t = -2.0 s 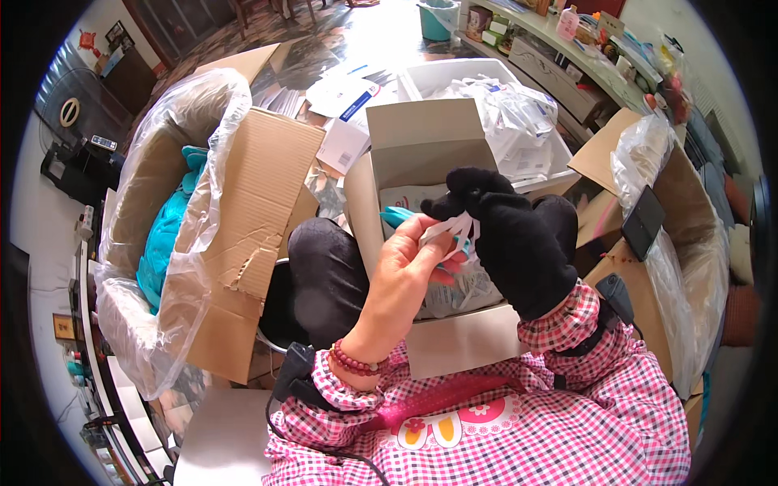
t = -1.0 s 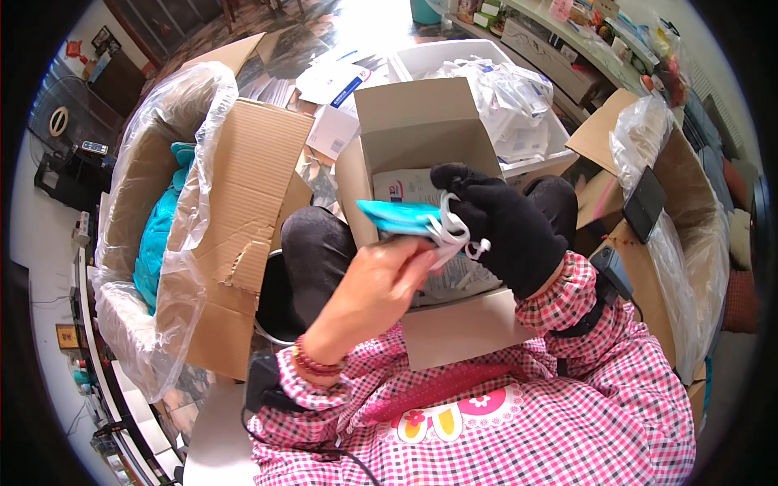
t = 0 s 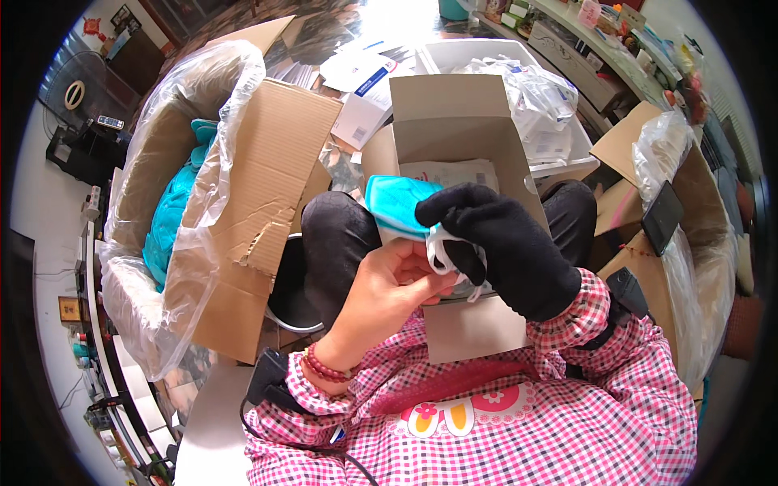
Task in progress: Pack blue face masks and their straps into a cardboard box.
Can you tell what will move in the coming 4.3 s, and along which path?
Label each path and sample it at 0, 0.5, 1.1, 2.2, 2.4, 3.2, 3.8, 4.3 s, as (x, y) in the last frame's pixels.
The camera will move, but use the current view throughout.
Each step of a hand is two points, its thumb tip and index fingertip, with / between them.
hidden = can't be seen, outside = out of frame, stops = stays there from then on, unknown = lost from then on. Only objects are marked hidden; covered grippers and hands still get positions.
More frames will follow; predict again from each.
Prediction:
stack of blue face masks: (404, 207) (431, 225) (517, 276) (438, 227) (477, 236) (470, 230) (485, 251) (485, 269)
bunch of white mask straps: (450, 258) (475, 258) (563, 245) (464, 203) (476, 126) (429, 205) hidden hidden
left hand: (442, 272)/(448, 266) (455, 271)/(451, 262) (231, 299)/(250, 321) (463, 235)/(409, 163) (440, 236)/(434, 198) (458, 247)/(444, 198) (455, 238)/(457, 210) (447, 257)/(447, 247)
right hand: (452, 230)/(426, 220) (475, 219)/(451, 207) (537, 233)/(523, 223) (479, 151)/(432, 131) (543, 106)/(509, 80) (492, 226)/(507, 154) (484, 240)/(479, 211) (479, 229)/(463, 217)

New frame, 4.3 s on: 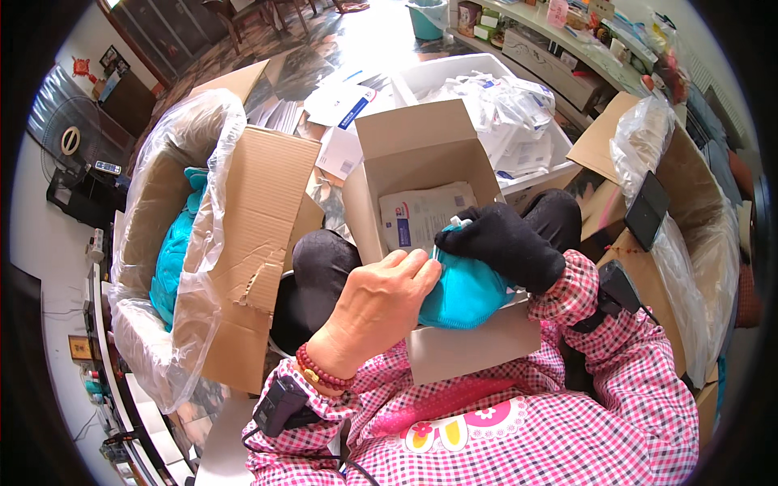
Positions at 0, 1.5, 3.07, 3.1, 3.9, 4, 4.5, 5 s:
stack of blue face masks: (464, 292) (452, 292) (471, 259) (472, 258) (486, 244) (482, 234) (518, 203) (506, 253)
bunch of white mask straps: hidden hidden (454, 299) (459, 309) (458, 248) (460, 255) (445, 279) (429, 233)
left hand: (425, 285)/(423, 275) (405, 295)/(412, 283) (451, 288)/(456, 293) (464, 308)/(467, 307) (460, 259)/(469, 247) (469, 273)/(472, 260) (439, 240)/(432, 269) (471, 252)/(444, 206)
right hand: (456, 253)/(440, 244) (420, 240)/(435, 235) (440, 212)/(427, 200) (440, 208)/(430, 195) (459, 194)/(440, 172) (457, 194)/(441, 167) (458, 189)/(459, 162) (503, 227)/(455, 219)

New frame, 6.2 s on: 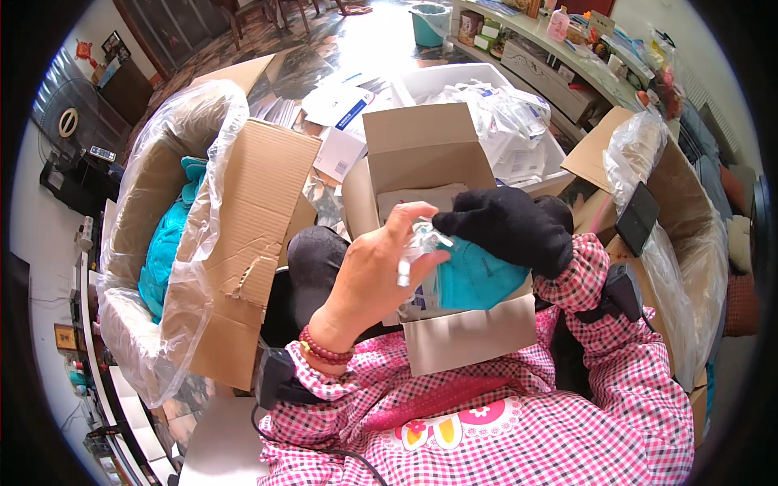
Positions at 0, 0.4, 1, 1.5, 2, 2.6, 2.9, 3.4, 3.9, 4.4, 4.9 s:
stack of blue face masks: (478, 275) (474, 281) (449, 258) (475, 215) (482, 247) (504, 196) (493, 222) (515, 200) (514, 203) (511, 204) (492, 252)
bunch of white mask straps: (419, 247) (427, 263) (462, 326) (416, 266) (437, 264) (503, 326) (454, 235) (453, 245) (455, 251) (491, 279) (417, 212)
left hand: (439, 253)/(428, 218) (415, 268)/(433, 232) (465, 335)/(463, 322) (431, 268)/(428, 261) (450, 240)/(449, 229) (502, 325)/(501, 325) (499, 238)/(459, 216) (460, 243)/(474, 244) (451, 227)/(462, 238) (485, 246)/(507, 246) (410, 190)/(438, 194)
right hand: (448, 234)/(435, 227) (435, 228)/(440, 230) (427, 206)/(430, 205) (454, 156)/(441, 148) (438, 190)/(420, 184) (488, 136)/(477, 125) (473, 166)/(457, 153) (504, 141)/(489, 121) (505, 140)/(489, 121) (508, 144)/(493, 119) (475, 195)/(460, 180)

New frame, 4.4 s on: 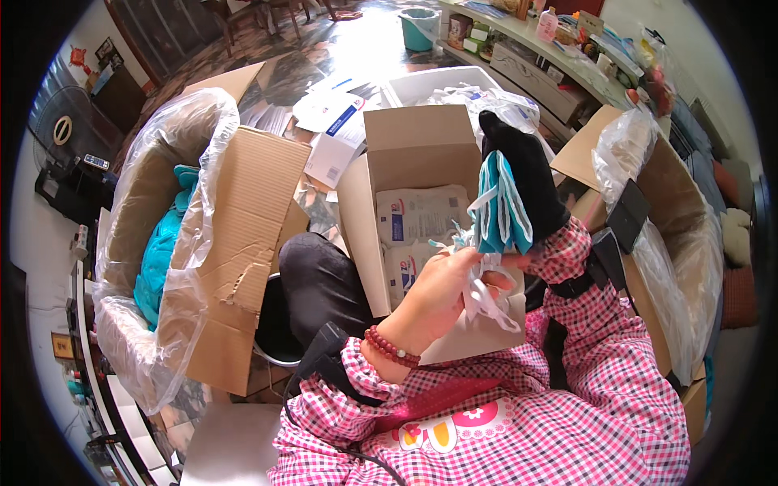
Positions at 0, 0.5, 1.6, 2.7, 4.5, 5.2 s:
stack of blue face masks: (500, 207) (482, 255) (467, 221) hidden hidden hidden
bunch of white mask straps: (480, 282) (405, 216) (456, 305) stops
left hand: (474, 249)/(496, 249) (396, 196)/(425, 199) (478, 247)/(440, 215) (424, 262)/(429, 255) (445, 290)/(435, 284) (410, 213)/(404, 198)
right hand: (496, 148)/(481, 123) (463, 199)/(448, 185) (476, 172)/(455, 144) (420, 202)/(426, 187) (423, 217)/(427, 199) (441, 226)/(441, 182)

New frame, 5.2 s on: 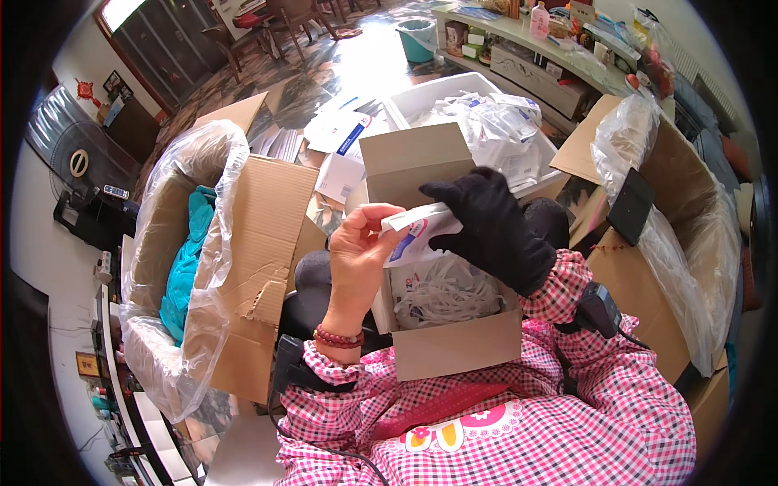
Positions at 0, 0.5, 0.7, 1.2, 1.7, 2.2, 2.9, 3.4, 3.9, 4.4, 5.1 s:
white printed mask pouch: (422, 233) (437, 266) (441, 275) (436, 259) (448, 264) (459, 270) (442, 245) (442, 242) (506, 77) hidden hidden
single blue face mask: hidden hidden hidden hidden hidden hidden hidden (354, 238) (374, 205) (441, 260) (427, 300)
white printed mask pouch: hidden hidden hidden hidden (425, 218) (425, 218) (425, 218) (425, 218) (425, 218) (425, 218) (397, 245)
left hand: (405, 226)/(399, 212) (410, 218)/(407, 220) (417, 219)/(408, 224) (414, 204)/(406, 224) (387, 203)/(371, 194) (433, 263)/(439, 235) (415, 251)/(411, 217) (387, 238)/(386, 218) (340, 219)/(343, 213) (436, 270)/(435, 252) (447, 285)/(447, 265)
right hand: (438, 235)/(432, 194) (422, 239)/(421, 220) (419, 242)/(424, 233) (431, 259)/(440, 255) (447, 241)/(469, 230) (449, 222)/(469, 213) (456, 202)/(466, 147) (505, 200)/(499, 184) (538, 92)/(540, 93) (417, 178)/(410, 170) (429, 240)/(426, 225)

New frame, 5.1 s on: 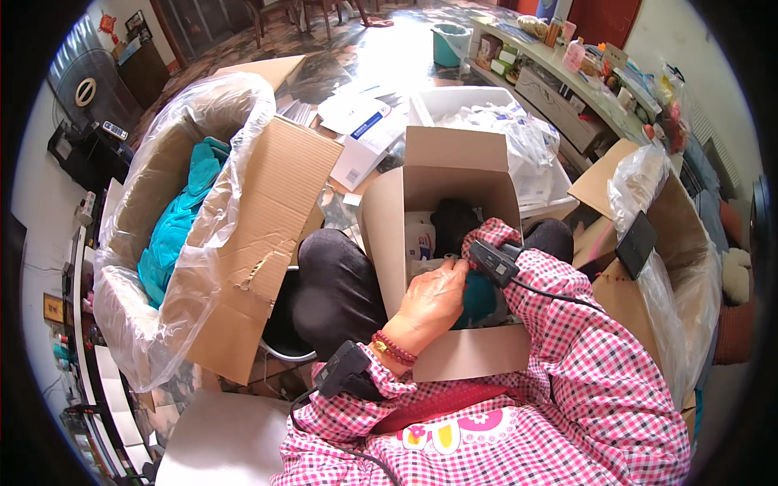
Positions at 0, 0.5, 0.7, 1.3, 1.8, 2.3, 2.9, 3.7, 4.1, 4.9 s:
white printed mask pouch: (423, 237) (454, 194) (477, 209) (516, 254) (518, 260) (515, 260) (540, 248) (545, 252) (537, 264) (496, 224)
left hand: (461, 286)/(464, 266) (447, 220)/(412, 184) (463, 212)/(445, 192) (456, 222)/(439, 221) (456, 225)/(449, 223) (455, 208)/(445, 222) (435, 194)/(425, 179) (464, 264)/(482, 237) (462, 267)/(477, 241) (409, 232)/(420, 205)
right hand: (442, 239)/(441, 223) (476, 199)/(480, 177) (475, 215)/(484, 187) (463, 241)/(460, 200) (461, 247)/(459, 226) (469, 249)/(475, 245) (515, 232)/(536, 232) (497, 222)/(527, 215) (483, 226)/(512, 215) (519, 219)/(515, 205)

